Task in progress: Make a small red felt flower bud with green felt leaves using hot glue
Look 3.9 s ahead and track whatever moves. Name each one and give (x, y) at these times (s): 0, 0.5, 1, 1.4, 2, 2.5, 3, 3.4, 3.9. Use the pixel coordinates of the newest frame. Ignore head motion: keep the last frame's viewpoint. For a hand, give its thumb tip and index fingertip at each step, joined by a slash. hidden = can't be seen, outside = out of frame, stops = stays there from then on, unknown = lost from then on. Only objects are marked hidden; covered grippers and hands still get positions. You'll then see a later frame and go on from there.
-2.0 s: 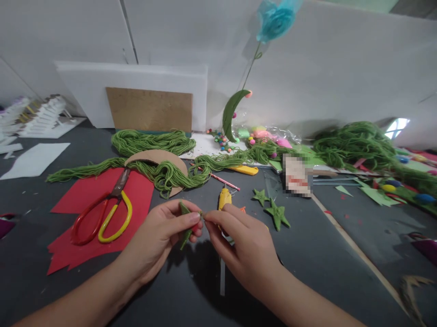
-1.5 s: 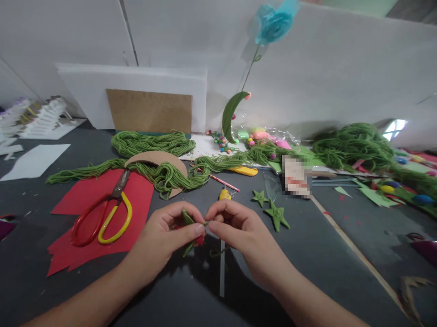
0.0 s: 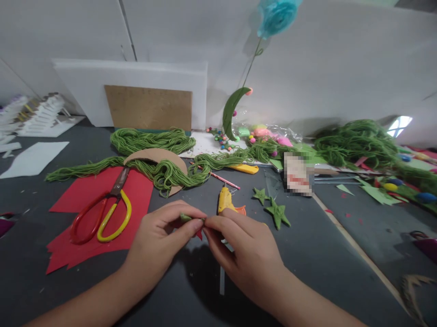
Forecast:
red star wrapped in green yarn: (191, 223) (172, 207) (69, 150) (161, 197) (178, 204) (181, 206) (178, 209) (183, 218) (177, 211)
yellow hot glue gun: (227, 203) (227, 203) (227, 203) (230, 214) (259, 218) (249, 226) (240, 216) (232, 212) (230, 202)
left hand: (201, 220)/(206, 220) (187, 194)/(185, 197) (74, 131)/(71, 135) (178, 183)/(178, 189) (194, 198)/(191, 202) (190, 201)/(190, 204) (190, 199)/(189, 205) (198, 207)/(195, 212) (188, 197)/(187, 200)
right hand: (209, 227)/(204, 233) (200, 228)/(196, 232) (230, 192)/(227, 198) (253, 227)/(238, 217) (237, 228)/(234, 226) (229, 232)/(222, 231) (230, 220)/(240, 224) (230, 216)/(227, 199) (198, 210)/(196, 205)

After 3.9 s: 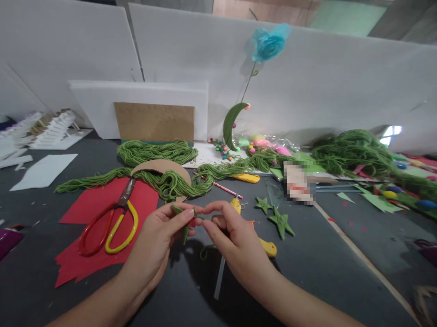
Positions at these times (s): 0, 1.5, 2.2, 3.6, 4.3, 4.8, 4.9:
red star wrapped in green yarn: (184, 222) (191, 229) (202, 247) (183, 230) (189, 230) stops
left hand: (194, 209)/(194, 211) (201, 229)/(201, 232) (210, 248)/(213, 259) (198, 216)/(191, 219) (201, 220)/(197, 222) (203, 226)/(201, 226) (203, 224)/(201, 225)
right hand: (205, 221)/(202, 216) (212, 235)/(211, 242) (213, 246)/(219, 250) (220, 213)/(222, 216) (214, 231)/(207, 236) (213, 237)/(212, 244) (213, 234)/(213, 245)

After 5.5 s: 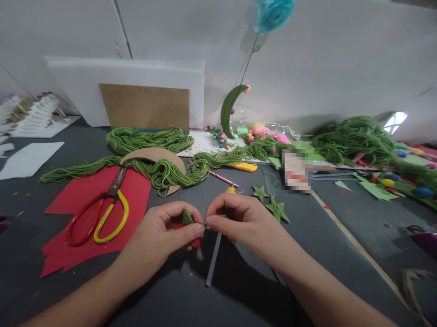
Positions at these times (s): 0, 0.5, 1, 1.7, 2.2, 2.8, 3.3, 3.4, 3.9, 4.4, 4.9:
red star wrapped in green yarn: (189, 225) (187, 235) (183, 229) (186, 229) (180, 226) (181, 229) (186, 233) (186, 233) (191, 232) (187, 228) (183, 228)
left hand: (205, 223)/(201, 227) (198, 233)/(208, 238) (195, 228)/(201, 232) (198, 219)/(197, 218) (196, 211)/(192, 210) (198, 216)/(195, 217) (205, 223)/(202, 223) (203, 224)/(202, 223) (204, 222)/(200, 219) (200, 213)/(197, 215) (195, 213)/(192, 216)
right hand: (206, 219)/(207, 223) (207, 225)/(212, 232) (203, 227)/(209, 244) (196, 225)/(203, 243) (199, 231)/(200, 238) (207, 225)/(202, 228) (205, 224)/(206, 230) (205, 225)/(206, 230) (207, 218)/(205, 221) (208, 220)/(203, 224) (208, 224)/(203, 229)

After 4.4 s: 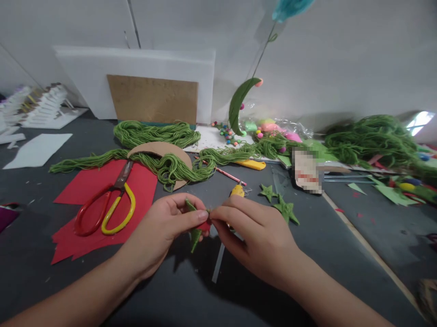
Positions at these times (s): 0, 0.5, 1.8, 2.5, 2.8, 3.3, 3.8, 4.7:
left hand: (210, 210)/(206, 212) (205, 210)/(201, 213) (207, 230)/(220, 237) (209, 220)/(209, 222) (213, 223)/(210, 223) (210, 213)/(207, 213) (205, 215)/(209, 213) (206, 211)/(205, 210)
right hand: (218, 218)/(212, 222) (218, 222)/(213, 226) (213, 221)/(221, 226) (212, 227)/(219, 234) (212, 227)/(219, 238) (215, 216)/(212, 216) (216, 219)/(211, 221) (217, 218)/(208, 220)

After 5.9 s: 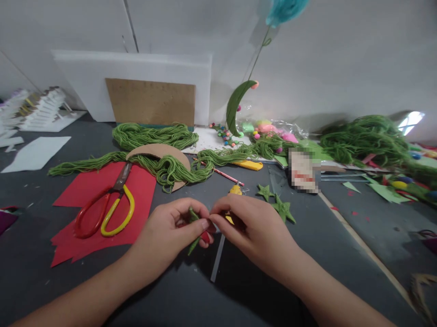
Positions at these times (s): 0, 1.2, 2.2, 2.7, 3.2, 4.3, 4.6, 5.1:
red star wrapped in green yarn: (197, 230) (190, 223) (199, 236) (199, 254) (185, 221) (196, 226) stops
left hand: (211, 219)/(209, 219) (202, 221)/(206, 227) (207, 231)/(211, 238) (198, 241)/(225, 234) (202, 207)/(200, 208) (212, 214)/(208, 215) (207, 216)/(205, 216) (205, 217)/(204, 220)
right hand: (212, 213)/(214, 221) (209, 225)/(216, 234) (212, 224)/(216, 232) (212, 233)/(225, 247) (202, 215)/(212, 234) (214, 214)/(211, 221) (213, 216)/(212, 224) (213, 214)/(214, 219)

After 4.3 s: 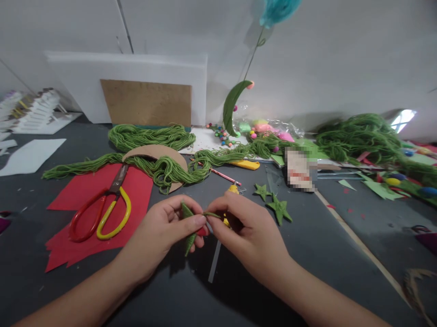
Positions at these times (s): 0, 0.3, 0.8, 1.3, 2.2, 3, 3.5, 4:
left hand: (208, 214)/(204, 216) (203, 217)/(202, 217) (202, 218)/(201, 220) (196, 208)/(194, 211) (201, 212)/(199, 214) (197, 213)/(195, 214) (199, 215)/(198, 217) (201, 218)/(201, 221)
right hand: (211, 215)/(207, 222) (210, 217)/(208, 224) (209, 214)/(210, 220) (205, 213)/(200, 209) (209, 215)/(205, 220) (209, 227)/(206, 231) (209, 219)/(203, 215) (212, 216)/(207, 222)

